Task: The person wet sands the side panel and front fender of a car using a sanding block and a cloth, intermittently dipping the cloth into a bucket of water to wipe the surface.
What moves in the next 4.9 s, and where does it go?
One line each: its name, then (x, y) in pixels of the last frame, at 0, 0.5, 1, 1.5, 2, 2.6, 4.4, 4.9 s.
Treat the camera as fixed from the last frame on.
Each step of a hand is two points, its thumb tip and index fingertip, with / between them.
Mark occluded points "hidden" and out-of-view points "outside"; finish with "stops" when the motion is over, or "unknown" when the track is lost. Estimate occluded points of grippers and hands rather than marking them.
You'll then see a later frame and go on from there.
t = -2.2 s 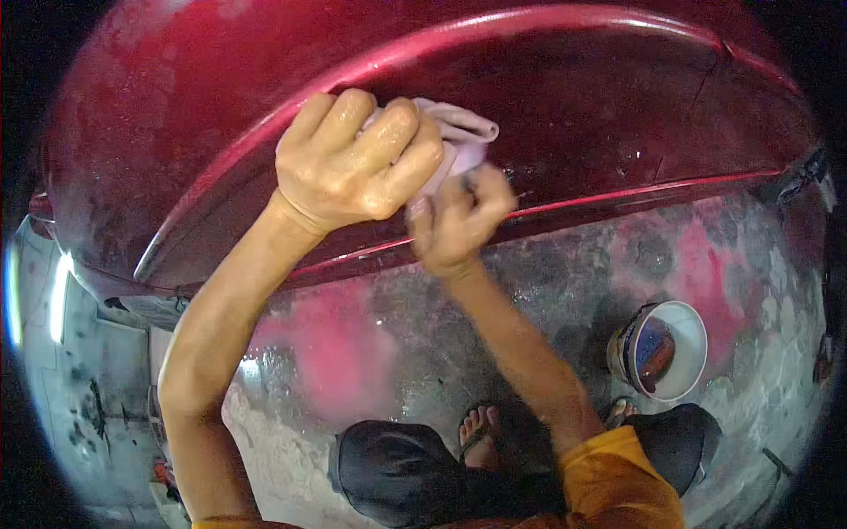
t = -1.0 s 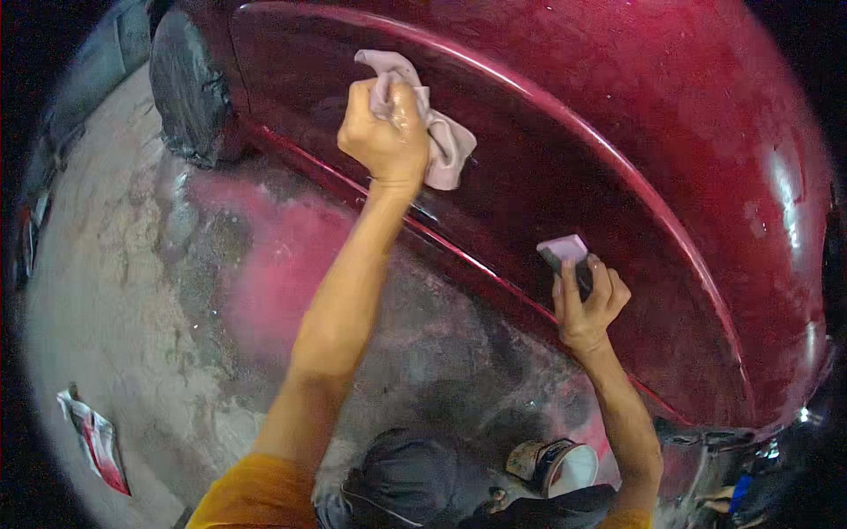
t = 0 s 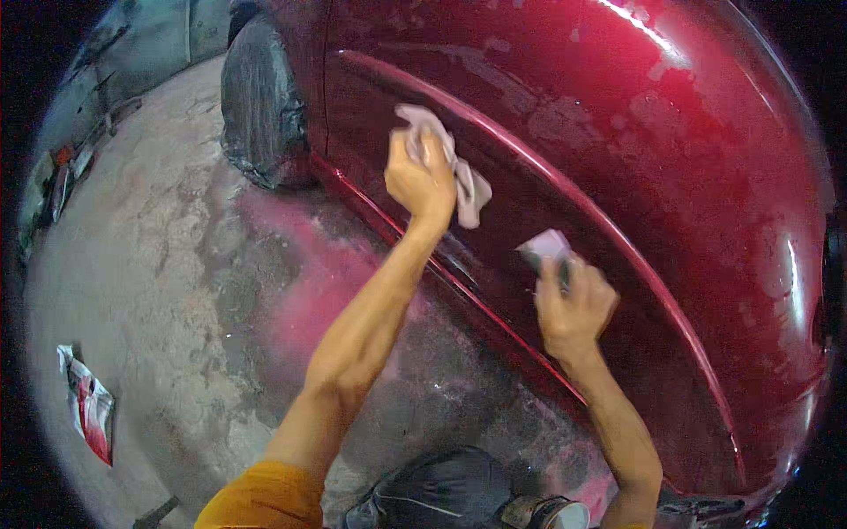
pale pink cloth: (443, 159) (409, 174) (429, 214) (346, 141) (355, 176) (493, 177) (404, 227) (463, 248)
sanding block with sandpaper: (548, 255) (458, 166) (539, 291) (519, 278) (532, 293) (563, 319) (601, 315) (557, 260)
left hand: (429, 131)/(422, 141) (393, 158)/(392, 165) (427, 200)/(399, 201) (336, 130)/(327, 143) (336, 164)/(333, 178) (507, 184)/(496, 188) (391, 190)/(384, 197) (456, 212)/(449, 214)
right hand: (550, 285)/(555, 262) (472, 210)/(478, 177) (548, 320)/(548, 295) (529, 300)/(526, 282) (540, 320)/(541, 297) (568, 336)/(567, 320) (587, 342)/(598, 317) (559, 308)/(572, 287)

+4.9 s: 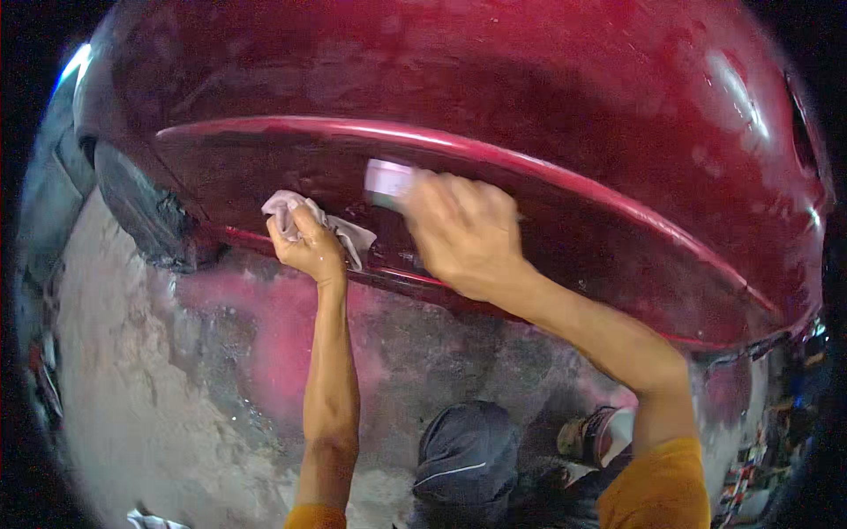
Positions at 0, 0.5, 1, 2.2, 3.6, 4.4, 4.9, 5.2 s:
pale pink cloth: (318, 226) (341, 198) (482, 172) (589, 197) (701, 224) (693, 270) (676, 261) (650, 266)
sanding block with sandpaper: (393, 186) (454, 201) (633, 243) (687, 258) (660, 274) (651, 282) (603, 293) (618, 300)
left hand: (290, 201)/(291, 205) (320, 172)/(323, 181) (477, 170)/(468, 157) (586, 194)/(587, 171) (719, 275)/(722, 265) (695, 245)/(707, 251) (670, 243)/(684, 246) (649, 256)/(659, 262)
right hand: (424, 231)/(426, 204) (481, 234)/(472, 214) (621, 254)/(636, 236) (667, 256)/(703, 256) (646, 267)/(661, 280) (645, 273)/(660, 281) (599, 286)/(611, 297) (603, 292)/(614, 304)

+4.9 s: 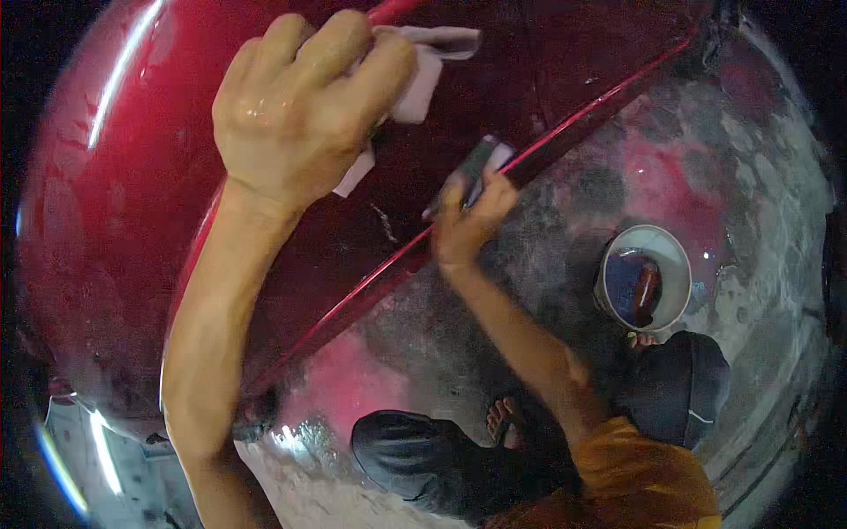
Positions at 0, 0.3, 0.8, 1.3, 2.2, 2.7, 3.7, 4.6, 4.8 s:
pale pink cloth: (410, 77) (390, 141) (352, 211) (333, 235) (270, 324) (265, 331) (431, 249) (465, 279) (469, 260)
sanding block with sandpaper: (471, 175) (512, 145) (481, 157) (401, 218) (343, 265) (303, 284) hidden (609, 245) (694, 215)
left hand: (364, 81)/(378, 51) (373, 134)/(383, 123) (353, 212)/(353, 209) (328, 240)/(323, 234) (258, 312)/(249, 329) (252, 325)/(249, 337) (437, 247)/(416, 236) (474, 279)/(463, 254) (476, 263)/(468, 236)
right hand: (456, 176)/(488, 163) (484, 161)/(516, 153) (449, 183)/(477, 164) (395, 241)/(403, 217) (365, 253)/(357, 232) (325, 284)/(306, 280) (515, 209)/(494, 175) (617, 260)/(614, 239) (694, 212)/(686, 208)

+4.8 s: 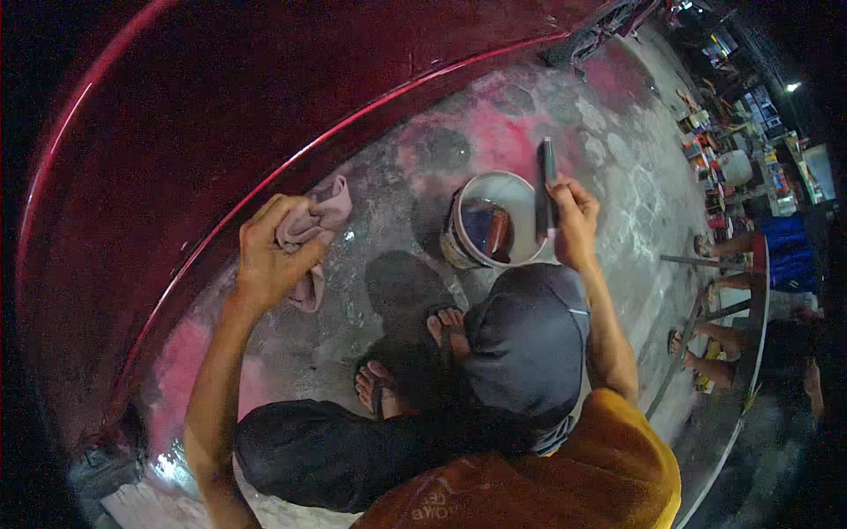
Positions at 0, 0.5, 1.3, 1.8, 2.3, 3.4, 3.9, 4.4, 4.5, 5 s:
pale pink cloth: (314, 235) (388, 195) (528, 194) (511, 208) (467, 190) (471, 165) (451, 139) (415, 111) (394, 113) (176, 345)
sanding block with sandpaper: (547, 189) (516, 215) (558, 218) (566, 237) (552, 243) hidden hidden (562, 92) (546, 97) (295, 236)
white water bucket: (496, 221) (496, 221) (496, 221) (496, 221) (497, 229) (499, 205) (482, 183) (485, 155) (481, 156) (311, 381)
left hand: (322, 238)/(313, 209) (402, 195)/(391, 166) (528, 206)/(519, 177) (510, 222)/(505, 196) (476, 197)/(456, 172) (477, 151)/(464, 158) (466, 138)/(454, 146) (429, 110)/(416, 131) (409, 101)/(392, 127) (141, 330)/(201, 337)
right hand: (546, 186)/(538, 183) (517, 214)/(513, 206) (565, 215)/(557, 210) (582, 231)/(566, 227) (567, 239)/(545, 229) (488, 127)/(481, 134) (459, 113)/(454, 122) (436, 156)/(436, 172) (417, 169)/(418, 187) (259, 308)/(293, 301)

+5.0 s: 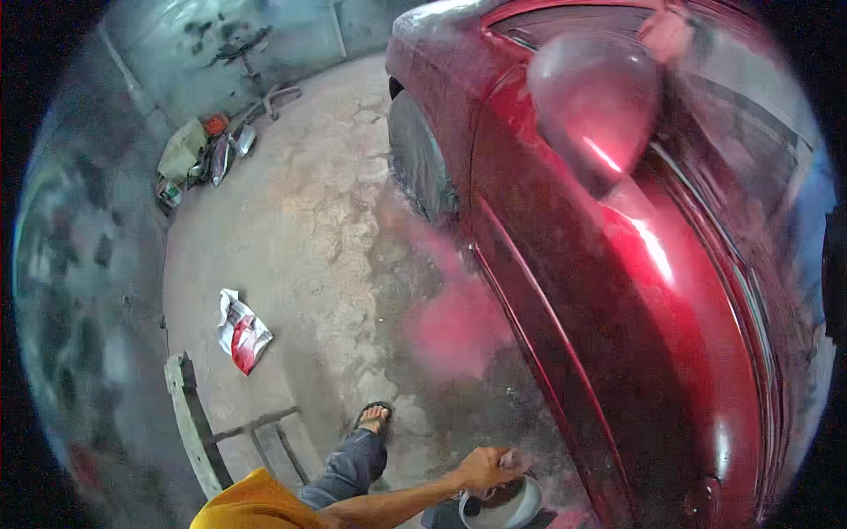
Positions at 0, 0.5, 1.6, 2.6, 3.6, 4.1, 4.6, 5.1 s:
pale pink cloth: (512, 463) (407, 359) (386, 206) (361, 198) (370, 259) (369, 250) (375, 298) hidden
sanding block with sandpaper: (524, 503) (487, 434) (440, 296) (364, 270) (372, 309) (368, 312) (353, 281) (357, 286)
white water bucket: (500, 503) (414, 401) (394, 230) (355, 222) (364, 284) (364, 271) stops
left hand: (520, 471)/(510, 460) (408, 368)/(403, 351) (385, 205)/(388, 213) (359, 198)/(365, 201) (372, 258)/(378, 260) (363, 254)/(370, 249) (370, 299)/(380, 298) (360, 299)/(378, 297)
right hand: (513, 485)/(510, 482) (483, 427)/(486, 427) (443, 296)/(446, 295) (365, 268)/(375, 273) (376, 308)/(378, 311) (368, 305)/(373, 311) (353, 280)/(362, 287) (364, 282)/(370, 295)

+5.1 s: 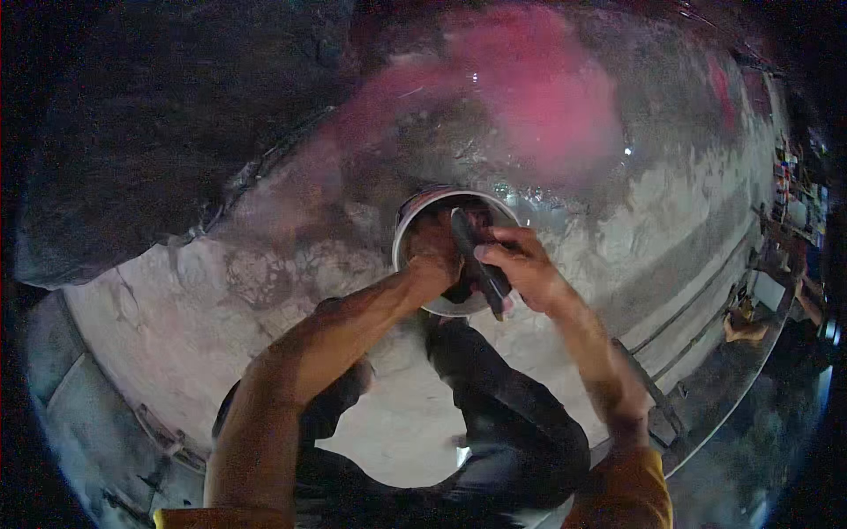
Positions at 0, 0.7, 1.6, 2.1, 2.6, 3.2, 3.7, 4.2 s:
pale pink cloth: hidden hidden (421, 224) (443, 205) (453, 171) (436, 175) hidden hidden
sanding block with sandpaper: (479, 262) (501, 253) (484, 250) (482, 226) (481, 208) (479, 204) (596, 177) (640, 151)
left hand: (459, 250)/(451, 216) (461, 228)/(463, 205) (413, 239)/(426, 182) (439, 217)/(444, 153) (441, 188)/(439, 128) (438, 189)/(439, 145) unknown
right hand: (477, 247)/(488, 232) (496, 237)/(493, 234) (471, 239)/(474, 236) (428, 206)/(418, 193) (451, 203)/(460, 180) (470, 193)/(470, 192) (609, 171)/(602, 150) (663, 144)/(656, 129)

